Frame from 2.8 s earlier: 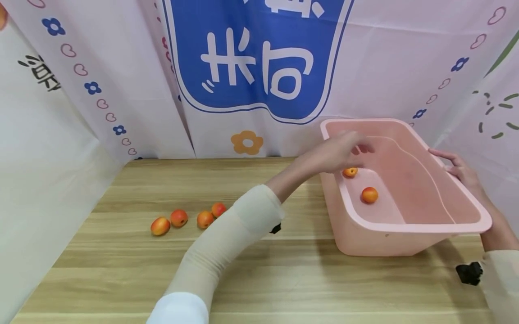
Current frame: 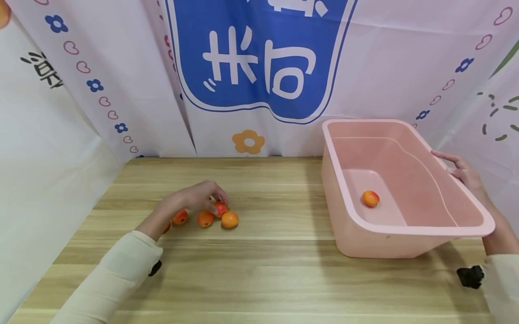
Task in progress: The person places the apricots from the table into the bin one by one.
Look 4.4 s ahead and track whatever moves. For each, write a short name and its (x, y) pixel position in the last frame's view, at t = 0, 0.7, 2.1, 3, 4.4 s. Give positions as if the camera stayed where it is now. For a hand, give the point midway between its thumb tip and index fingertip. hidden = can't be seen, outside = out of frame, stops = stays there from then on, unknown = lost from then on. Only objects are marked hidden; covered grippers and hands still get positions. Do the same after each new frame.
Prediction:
red-orange apricot: (220, 209) (221, 207) (264, 176) (293, 164) (370, 154)
left hand: (217, 208) (217, 208) (259, 174) (288, 163) (364, 154)

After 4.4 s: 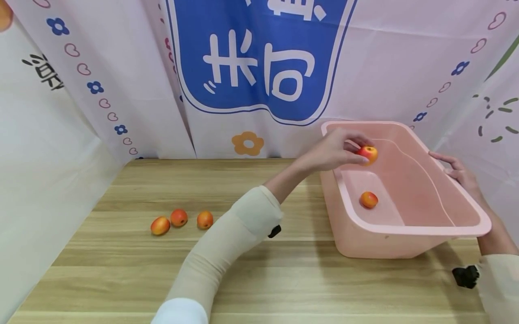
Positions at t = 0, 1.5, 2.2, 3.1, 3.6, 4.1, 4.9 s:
red-orange apricot: (368, 155) (389, 168) (383, 175) (348, 184) stops
left hand: (363, 155) (388, 168) (380, 174) (372, 176) (371, 166) (361, 157) (299, 167)

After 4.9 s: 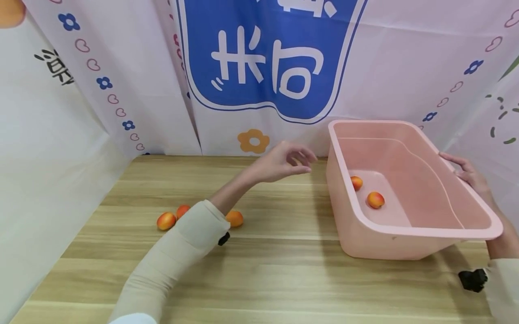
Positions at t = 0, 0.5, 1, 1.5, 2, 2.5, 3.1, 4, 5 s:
red-orange apricot: (166, 221) (166, 221) (166, 221) (166, 221) (163, 222) (162, 223) (171, 200) (232, 164) (313, 148)
left hand: (306, 166) (265, 175) (213, 184) (182, 199) (167, 213) (163, 216) (170, 197) (228, 162) (308, 148)

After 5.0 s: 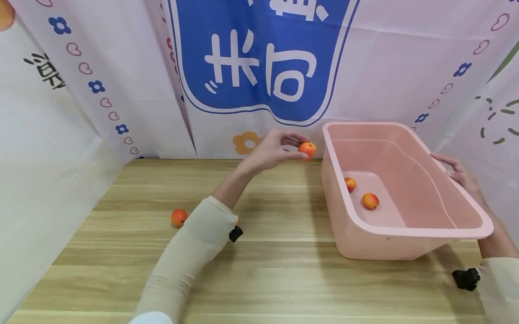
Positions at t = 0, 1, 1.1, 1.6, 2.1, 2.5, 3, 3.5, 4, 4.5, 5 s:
red-orange apricot: (307, 150) (369, 156) (373, 158) (389, 226) hidden hidden hidden hidden hidden hidden hidden
left hand: (302, 150) (364, 156) (369, 158) (383, 174) (384, 177) (375, 170) (300, 159) (229, 167) (193, 188) (180, 210) (181, 215)

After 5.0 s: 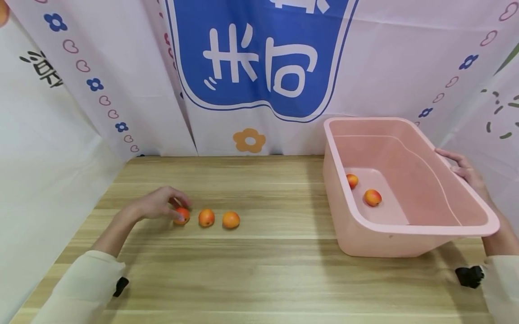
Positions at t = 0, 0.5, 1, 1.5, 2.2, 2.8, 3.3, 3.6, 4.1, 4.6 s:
red-orange apricot: (182, 216) (189, 199) (223, 176) (266, 153) (371, 147) (398, 176) (389, 184) (378, 223) stops
left hand: (182, 214) (191, 197) (221, 175) (268, 153) (375, 147) (399, 175) (392, 184) (391, 178) (367, 164) (297, 150)

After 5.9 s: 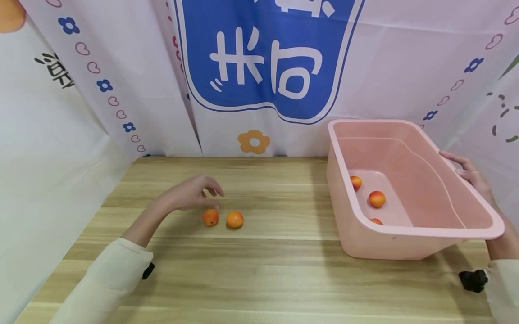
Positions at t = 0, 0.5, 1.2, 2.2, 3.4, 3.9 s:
orange apricot: (211, 217) (211, 217) (212, 216) (231, 191) (278, 159) (307, 151)
left hand: (214, 202) (208, 219) (210, 217) (227, 191) (274, 159) (303, 151)

